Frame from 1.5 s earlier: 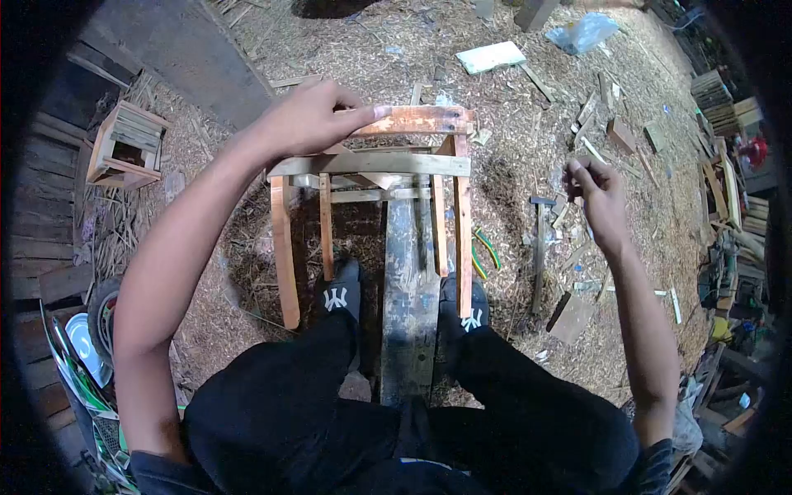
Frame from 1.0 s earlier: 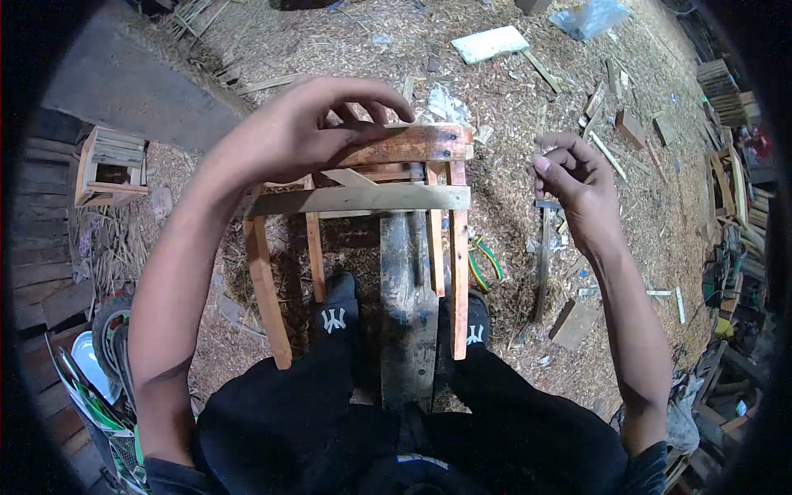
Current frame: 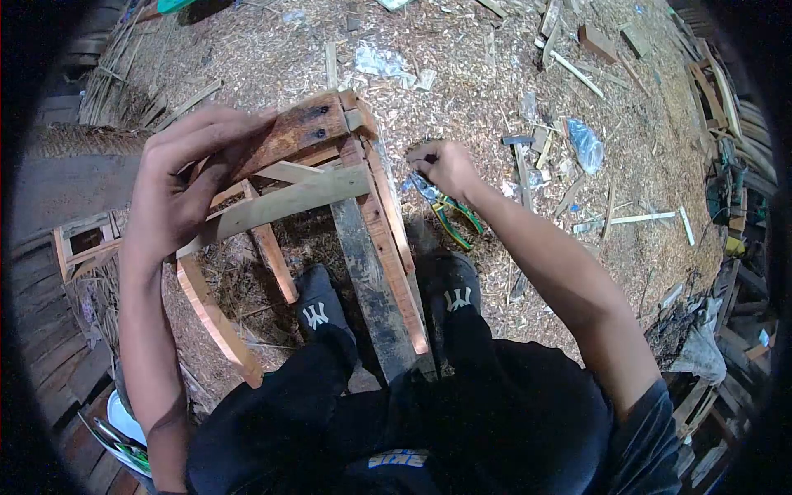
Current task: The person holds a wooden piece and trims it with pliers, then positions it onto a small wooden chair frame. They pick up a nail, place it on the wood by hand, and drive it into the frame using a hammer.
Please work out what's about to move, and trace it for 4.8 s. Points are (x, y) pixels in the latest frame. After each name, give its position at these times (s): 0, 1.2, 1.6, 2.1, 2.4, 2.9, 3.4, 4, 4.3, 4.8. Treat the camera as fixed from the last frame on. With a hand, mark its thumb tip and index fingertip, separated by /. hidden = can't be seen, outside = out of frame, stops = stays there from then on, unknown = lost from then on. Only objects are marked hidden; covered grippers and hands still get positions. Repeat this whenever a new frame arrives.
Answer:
small wooden chair frame: (303, 204) (265, 215) stops
small metal nail: hidden (424, 99) (374, 72) (359, 80) (341, 77) (328, 88) (320, 94) (321, 97) (320, 99) (324, 104)
left hand: (230, 157)/(264, 116) (240, 147)/(273, 113) (239, 145)/(270, 108) (231, 150)/(270, 107) (228, 151)/(273, 108) (234, 148)/(269, 109) (226, 152)/(271, 108) (241, 148)/(271, 109) (265, 138)/(279, 108) (308, 119)/(315, 102)
right hand: (418, 162)/(410, 155) (427, 103)/(431, 106) (383, 83)/(377, 75) (377, 81)/(368, 72) (357, 89)/(352, 80) (351, 86)/(341, 76) (344, 88)/(334, 80) (345, 106)/(343, 94) (344, 113)/(341, 102) (344, 114)/(337, 101)

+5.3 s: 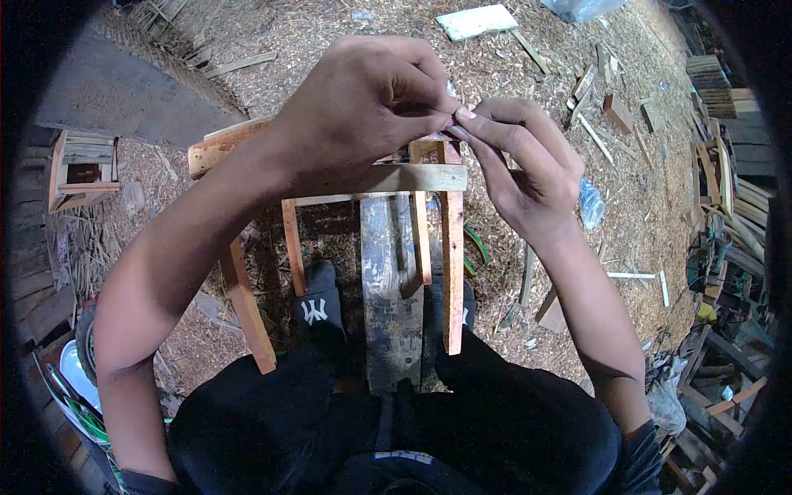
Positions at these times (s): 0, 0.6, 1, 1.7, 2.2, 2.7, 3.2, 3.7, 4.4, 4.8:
small wooden chair frame: (349, 192) (352, 192) (367, 195) (352, 192) (350, 193) (352, 192) stops
wooden-handled hammer: (528, 260) (528, 260) (528, 260) (551, 192) (569, 160) (569, 162) (581, 144) (583, 138) (563, 151) (562, 150)
clear plastic bag: hidden hidden hidden (546, 205) (544, 213) (539, 251) (549, 228) (552, 231) (542, 240) (543, 237)
left hand: (434, 118)/(435, 113) (437, 123)/(429, 116) (437, 121)/(441, 115) (439, 122)/(429, 121) (440, 119)/(435, 116) (441, 123)/(446, 118) (445, 117)/(443, 117) (428, 133)/(450, 119) (452, 126)/(435, 118) (437, 120)/(444, 108)
right hand: (463, 134)/(468, 119) (490, 127)/(501, 88) (579, 172)/(569, 177) (554, 229)/(562, 212) (591, 228)/(593, 183) (606, 223)/(603, 183) (612, 226)/(608, 176) (602, 215)/(607, 170) (594, 223)/(591, 178) (597, 227)/(592, 179)

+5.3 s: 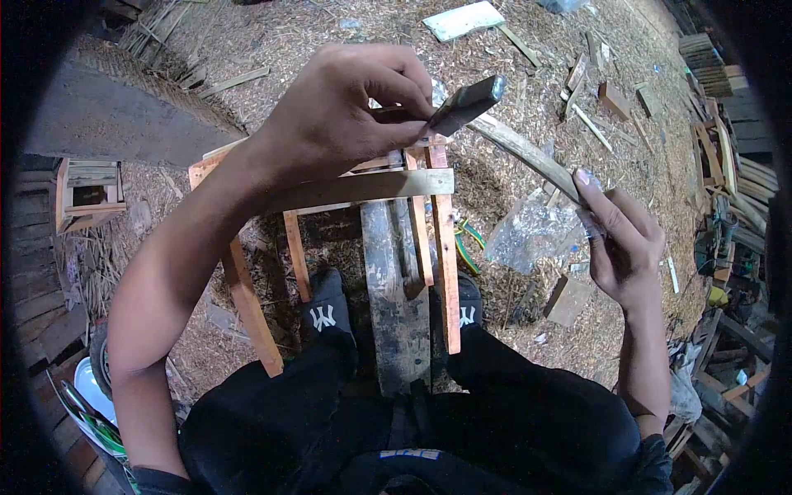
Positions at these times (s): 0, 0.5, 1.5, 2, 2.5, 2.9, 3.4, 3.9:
wooden-handled hammer: (520, 146) (545, 122) (532, 134) (524, 136) (537, 131) (533, 135) (534, 133) (528, 136)
clear plastic bag: (532, 233) (547, 224) (545, 233) (539, 227) (544, 224) (542, 231) stops
left hand: (413, 125)/(418, 118) (430, 124)/(424, 118) (424, 127)/(424, 119) (424, 127)/(422, 119) (415, 135)/(425, 118) (425, 148)/(435, 106) (423, 128)/(431, 111) (416, 129)/(427, 118)
right hand: (590, 218)/(577, 172) (594, 202)/(595, 154) (595, 208)/(590, 162) stops

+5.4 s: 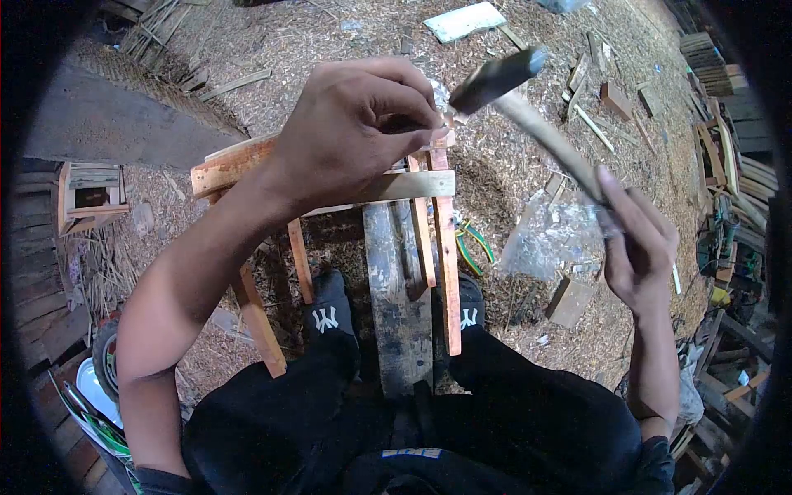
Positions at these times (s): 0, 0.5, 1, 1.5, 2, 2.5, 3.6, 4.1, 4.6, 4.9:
wooden-handled hammer: (542, 131) (523, 144) (534, 137) (525, 139) (532, 140) (558, 122) (550, 122) (532, 137) (521, 142) (516, 145)
clear plastic bag: (549, 239) (534, 237) (543, 235) (537, 234) (545, 229) (555, 235) (553, 230) (540, 234) (535, 235) (527, 234)
left hand: (425, 135)/(436, 125) (424, 134)/(432, 125) (441, 128)/(439, 117) (421, 131)/(431, 119) (423, 136)/(430, 124) (420, 136)/(427, 125) (441, 137)/(445, 118) (428, 135)/(425, 125) (420, 135)/(424, 125) (421, 136)/(423, 129)
right hand: (597, 209)/(589, 164) (590, 216)/(583, 172) (595, 215)/(590, 171) (591, 214)/(585, 169) (602, 210)/(603, 165) (608, 209)/(609, 165) (603, 207)/(605, 160) (593, 215)/(587, 168) (594, 214)/(589, 170) (594, 214)/(582, 171)

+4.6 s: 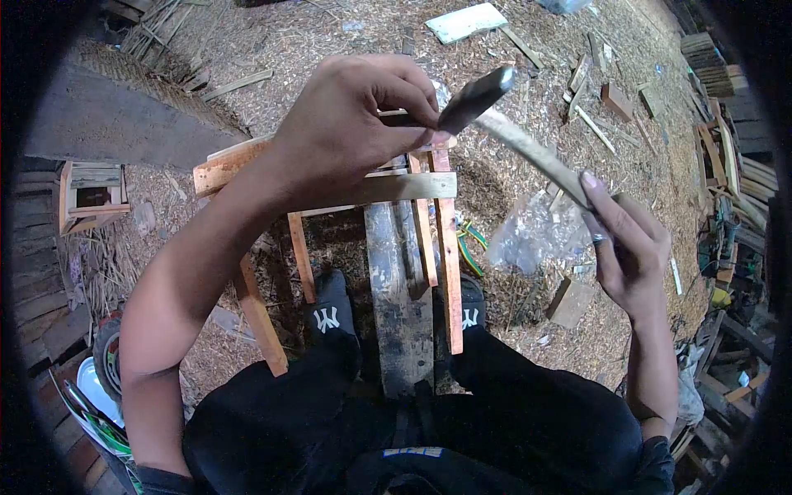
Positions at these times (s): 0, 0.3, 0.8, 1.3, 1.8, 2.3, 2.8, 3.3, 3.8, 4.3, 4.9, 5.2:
wooden-handled hammer: (522, 142) (517, 145) (525, 142) (553, 128) (572, 127) (581, 125) (571, 125) (535, 142) (525, 140) (517, 145) (546, 138) (514, 149)
clear plastic bag: (536, 235) (528, 234) (538, 226) (556, 238) (559, 240) (563, 235) (557, 238) (537, 232) (535, 230) (524, 225) (539, 230) (527, 231)
left hand: (422, 136)/(426, 126) (423, 136)/(425, 129) (430, 138)/(429, 131) (425, 135)/(427, 125) (423, 134)/(425, 127) (422, 133)/(424, 126) (422, 133)/(426, 125) (431, 148)/(440, 117) (425, 149)/(429, 113) stops
right hand: (595, 214)/(589, 171) (595, 214)/(582, 172) (601, 211)/(604, 169) (600, 211)/(601, 171) (603, 209)/(610, 171) (602, 216)/(607, 172) (599, 208)/(607, 168) (589, 216)/(586, 173) (584, 215)/(581, 170) (588, 215)/(584, 171) (584, 217)/(588, 175) (584, 218)/(581, 178)

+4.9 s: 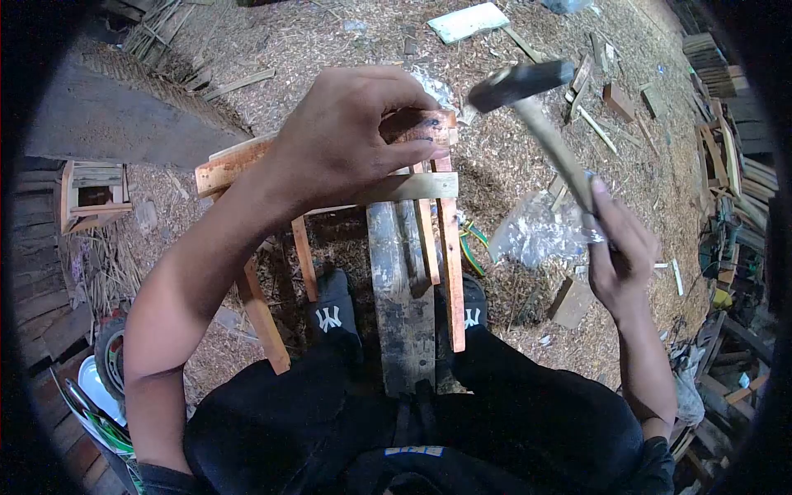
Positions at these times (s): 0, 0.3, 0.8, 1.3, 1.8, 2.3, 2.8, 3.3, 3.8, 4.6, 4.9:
wooden-handled hammer: (548, 139) (517, 151) (512, 152) (544, 148) (550, 141) (512, 168) (540, 134) (565, 115) (549, 122) (527, 140) (543, 130)
clear plastic bag: (541, 231) (529, 232) (522, 235) (548, 235) (545, 233) (527, 241) (544, 231) (554, 216) (548, 219) (540, 233) (549, 232)
left hand: (435, 147)/(428, 112) (435, 145)/(426, 111) (435, 142)/(424, 111) (432, 145)/(422, 114) (433, 146)/(421, 110) (437, 152)/(432, 110) (430, 149)/(428, 111) (414, 134)/(431, 123) (421, 131)/(430, 121) (421, 132)/(429, 122) (429, 130)/(435, 119)
right hand: (586, 218)/(590, 177) (586, 220)/(583, 180) (580, 226)/(571, 185) (594, 215)/(597, 183) (593, 219)/(591, 178) (580, 230)/(572, 194) (596, 215)/(591, 175) (612, 204)/(614, 162) (601, 207)/(601, 162) (591, 216)/(588, 173) (594, 216)/(596, 172)

